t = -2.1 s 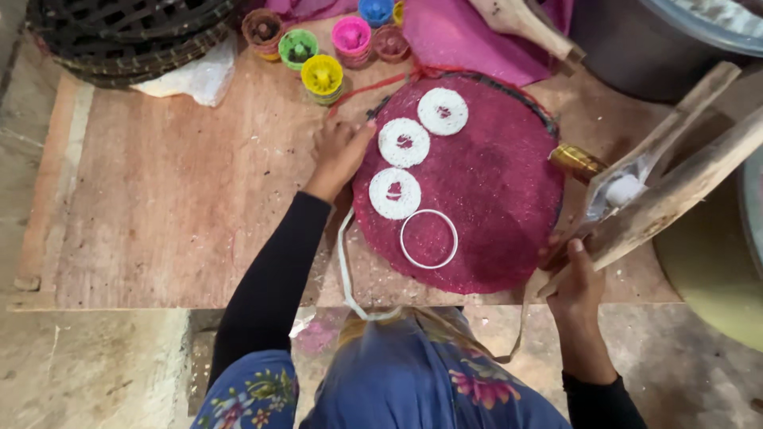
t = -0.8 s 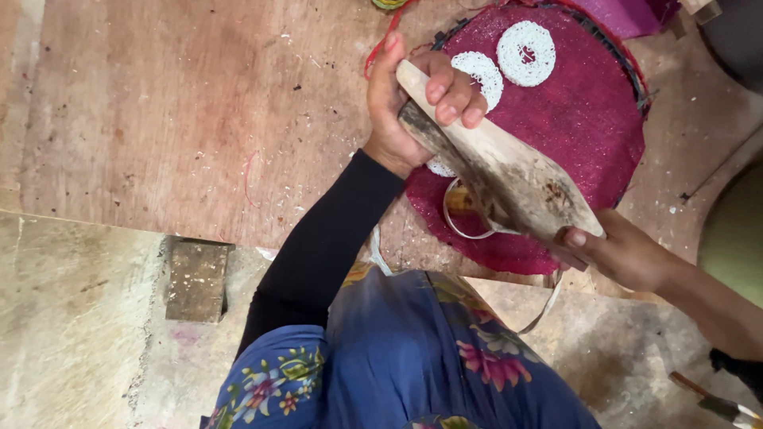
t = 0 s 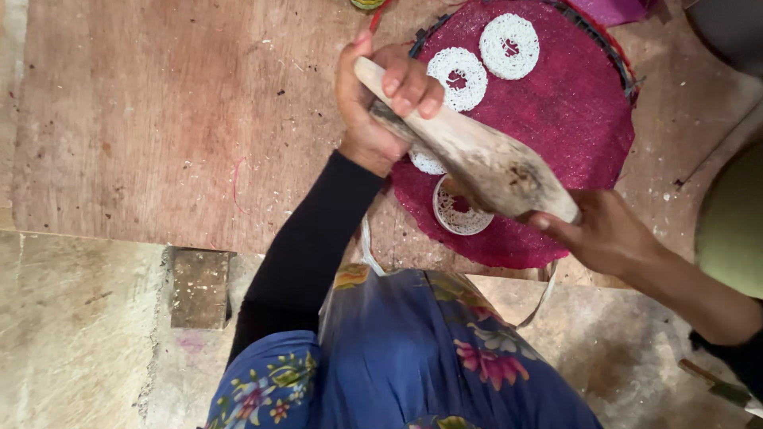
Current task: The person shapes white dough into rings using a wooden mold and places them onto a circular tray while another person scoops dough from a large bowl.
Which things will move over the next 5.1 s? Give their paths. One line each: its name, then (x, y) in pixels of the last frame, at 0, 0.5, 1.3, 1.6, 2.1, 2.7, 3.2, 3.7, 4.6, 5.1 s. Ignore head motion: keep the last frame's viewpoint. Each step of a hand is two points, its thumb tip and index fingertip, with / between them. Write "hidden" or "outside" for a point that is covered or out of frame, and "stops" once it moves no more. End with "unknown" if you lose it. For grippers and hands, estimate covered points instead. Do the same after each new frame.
wooden press handle with white plunger: (495, 161) (544, 159) (428, 143) (429, 140) (427, 129) (378, 113) (615, 253) outside outside outside
wooden press handle with brass barrel: (459, 173) (506, 175) (384, 177) (384, 167) (385, 157) (360, 153) (485, 216) (511, 193) (759, 192) outside
white plastic ring: (464, 205) (464, 205) hidden hidden (480, 194) (520, 132) (530, 103) stops
left hand: (360, 37)/(381, 91) (387, 42)/(478, 53) (459, 177)/(443, 122) (458, 175)/(442, 121) (457, 169)/(436, 114) (427, 145)/(385, 91) (560, 241)/(591, 204) (483, 231)/(502, 196) (752, 93)/outside outside
right hand: (528, 221)/(557, 226) (582, 228)/(605, 224) (463, 210)/(453, 177) (470, 204)/(461, 174) (478, 224)/(487, 170) (523, 149)/(575, 67) outside (686, 214)/outside outside outside

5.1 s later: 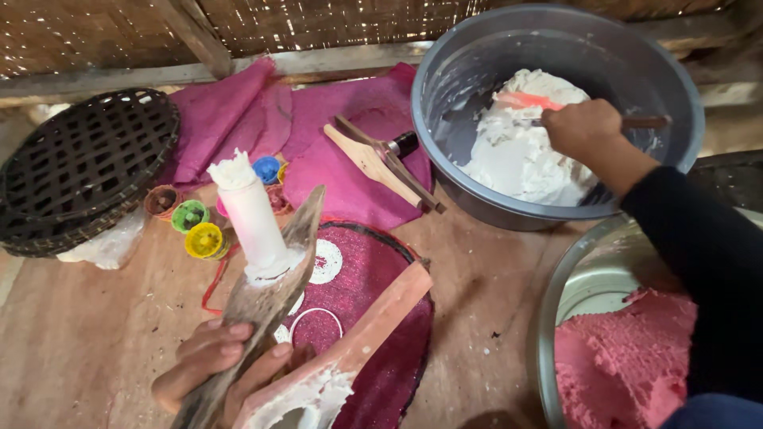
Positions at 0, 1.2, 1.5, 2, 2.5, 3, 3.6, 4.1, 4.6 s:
wooden press handle with white plunger: (272, 292) (219, 290) (174, 284) (171, 288) (119, 262) (119, 264) (109, 288) (249, 411) (465, 376)
wooden press handle with brass barrel: (316, 393) (297, 360) (227, 308) (226, 337) (178, 293) (183, 289) (55, 350) (76, 399) (296, 381)
dark-handled dough spatula: (590, 122) (368, 351) (235, 426) (244, 427) (297, 424) (298, 394) (496, 179) (529, 230) (529, 230)
left hand: (307, 344)/(275, 347) (284, 301)/(272, 282) (226, 295)/(206, 276) (246, 303)/(199, 298) (221, 286)/(188, 266) (226, 279)/(186, 258) (117, 306)/(72, 285) (235, 371)/(215, 337) (318, 395)/(307, 353)
right hand: (559, 127)/(556, 126) (397, 332)/(410, 329) (339, 402)/(328, 365) (361, 401)/(339, 368) (361, 377)/(376, 362) (346, 361)/(361, 353) (527, 195)/(551, 186) (384, 344)/(401, 305) outside/(456, 354)

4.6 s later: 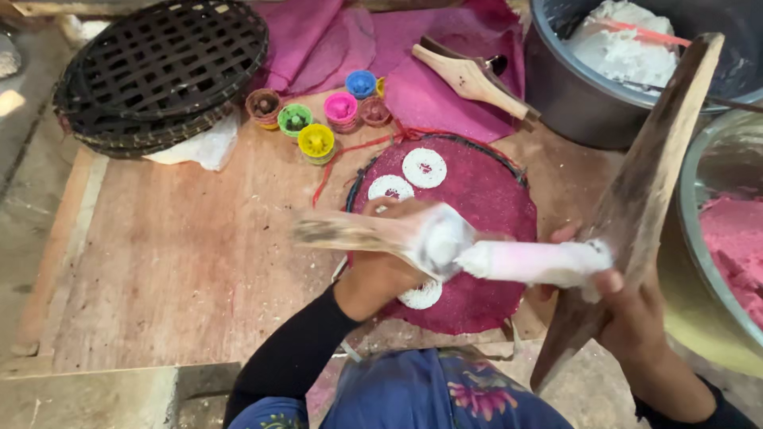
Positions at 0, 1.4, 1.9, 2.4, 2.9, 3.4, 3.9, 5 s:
wooden press handle with white plunger: (620, 232) (463, 236) (453, 244) (457, 261) (474, 262) (431, 249) (464, 240) (325, 228)
wooden press handle with brass barrel: (429, 241) (437, 271) (428, 274) (425, 279) (447, 283) (411, 269) (438, 256) (315, 264)
white plastic ring: (415, 224) (415, 224) (415, 224) (415, 224) (415, 224) (415, 224) (415, 224) (446, 259)
left hand: (449, 256)/(446, 212) (286, 203)/(369, 155) (284, 203)/(333, 208) (305, 191)/(336, 226) (326, 194)/(351, 227) (296, 177)/(323, 211) (325, 171)/(376, 169) (372, 261)/(338, 223)
right hand: (615, 275)/(593, 224) (560, 281)/(530, 299) (547, 274)/(529, 290) (531, 288)/(531, 280) (547, 288)/(563, 306) (488, 285)/(529, 295) (521, 276)/(550, 294) (463, 288)/(453, 209)

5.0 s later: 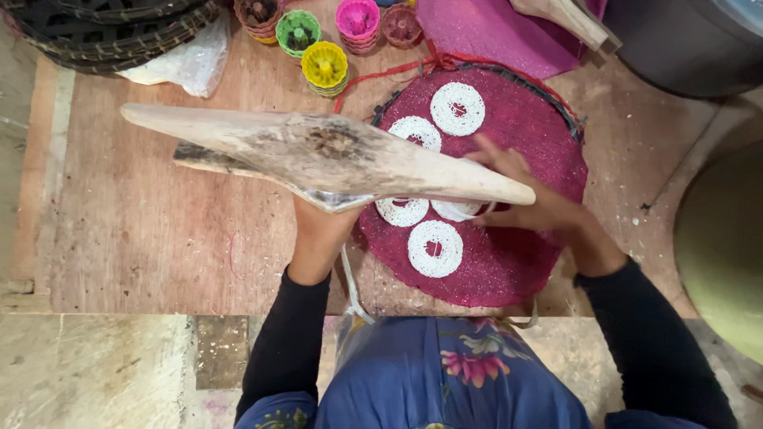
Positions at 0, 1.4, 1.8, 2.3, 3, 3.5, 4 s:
wooden press handle with white plunger: (328, 149) (664, 111) (685, 210) (528, 185) (454, 209) (460, 217) (432, 195)
wooden press handle with brass barrel: (316, 191) (626, 102) (633, 208) (485, 213) (426, 230) (431, 237) (408, 218)
white plastic ring: (465, 194) (434, 232) stops
left hand: (381, 190)/(344, 144) (401, 237)/(373, 217) (372, 139)/(358, 136) (394, 78)/(448, 53) (306, 125)/(343, 166) (325, 143)/(353, 175) (306, 125)/(336, 160)
right hand: (478, 226)/(478, 136) (604, 152)/(591, 146) (588, 256)/(579, 243) (583, 292)/(529, 266) (509, 239)/(525, 255) (511, 239)/(557, 275) (476, 236)/(518, 252)

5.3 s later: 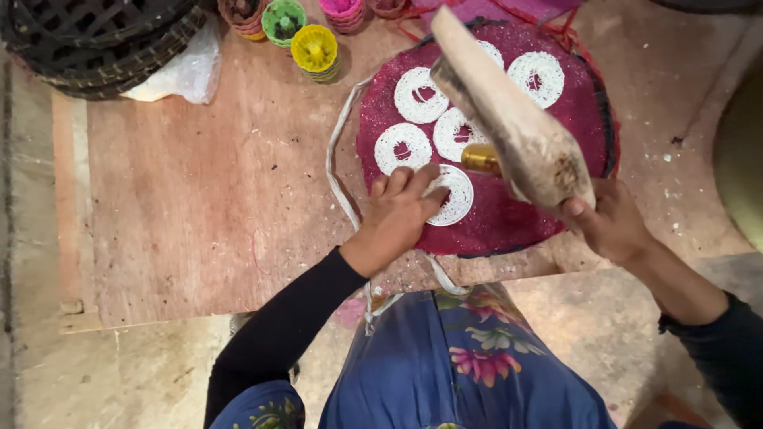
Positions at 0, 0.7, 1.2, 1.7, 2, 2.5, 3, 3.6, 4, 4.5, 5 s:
wooden press handle with white plunger: (531, 137) (282, 179) (219, 254) (283, 239) (382, 227) (555, 137) outside outside outside outside outside
wooden press handle with brass barrel: (495, 155) (280, 217) (229, 289) (276, 253) (310, 226) (459, 249) (489, 139) (648, 6) (635, 16) (600, 39) (591, 40)
white plastic ring: (444, 195) (434, 196) (517, 140) (500, 98) stops
left hand: (427, 209)/(446, 191) (329, 180)/(291, 157) (261, 230)/(236, 219) (313, 207)/(286, 193) (420, 176)/(406, 158) (417, 220)/(427, 181) (567, 157)/(581, 91) (590, 0)/outside outside (557, 16)/outside outside
right hand: (568, 203)/(557, 209) (447, 231)/(431, 166) (506, 175)/(533, 82) (517, 135)/(570, 50) (506, 144)/(516, 133) (517, 144)/(564, 86) outside outside outside outside outside

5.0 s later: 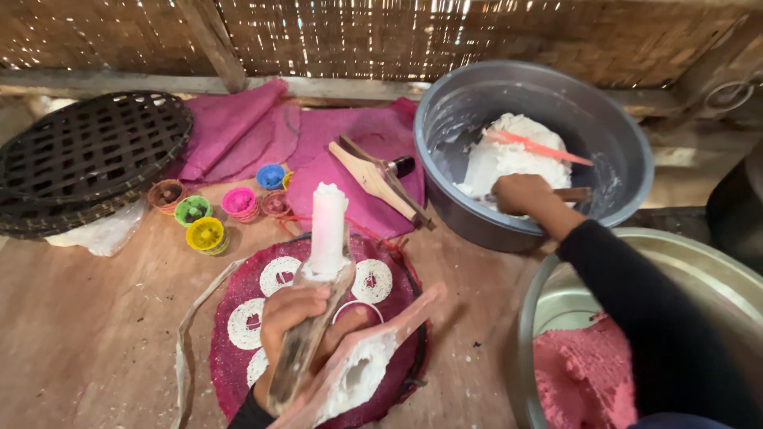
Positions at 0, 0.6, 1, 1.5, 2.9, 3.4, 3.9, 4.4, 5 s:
wooden press handle with white plunger: (320, 292) (274, 263) (258, 228) (224, 256) (199, 256) outside (476, 403) outside (480, 284)
wooden press handle with brass barrel: (358, 363) (327, 307) (307, 259) (277, 300) (184, 306) (86, 383) (297, 406) outside (423, 286)
dark-handled dough spatula: (542, 194) (533, 153) (503, 248) (301, 329) (538, 226) (448, 288) stops
left hand: (367, 311)/(318, 304) (333, 282)/(305, 264) (334, 257)/(311, 232) (279, 280)/(248, 253) (221, 315)/(220, 288) (125, 413)/(137, 389) (313, 418)/(310, 390) outside (210, 407)/(177, 380)
right hand: (506, 202)/(498, 197) (548, 162)/(547, 157) (527, 253)/(513, 245) (347, 335)/(344, 314) (552, 257)/(561, 265) (299, 422)/outside outside/(441, 412) outside/(396, 419) (448, 377)/(433, 336)

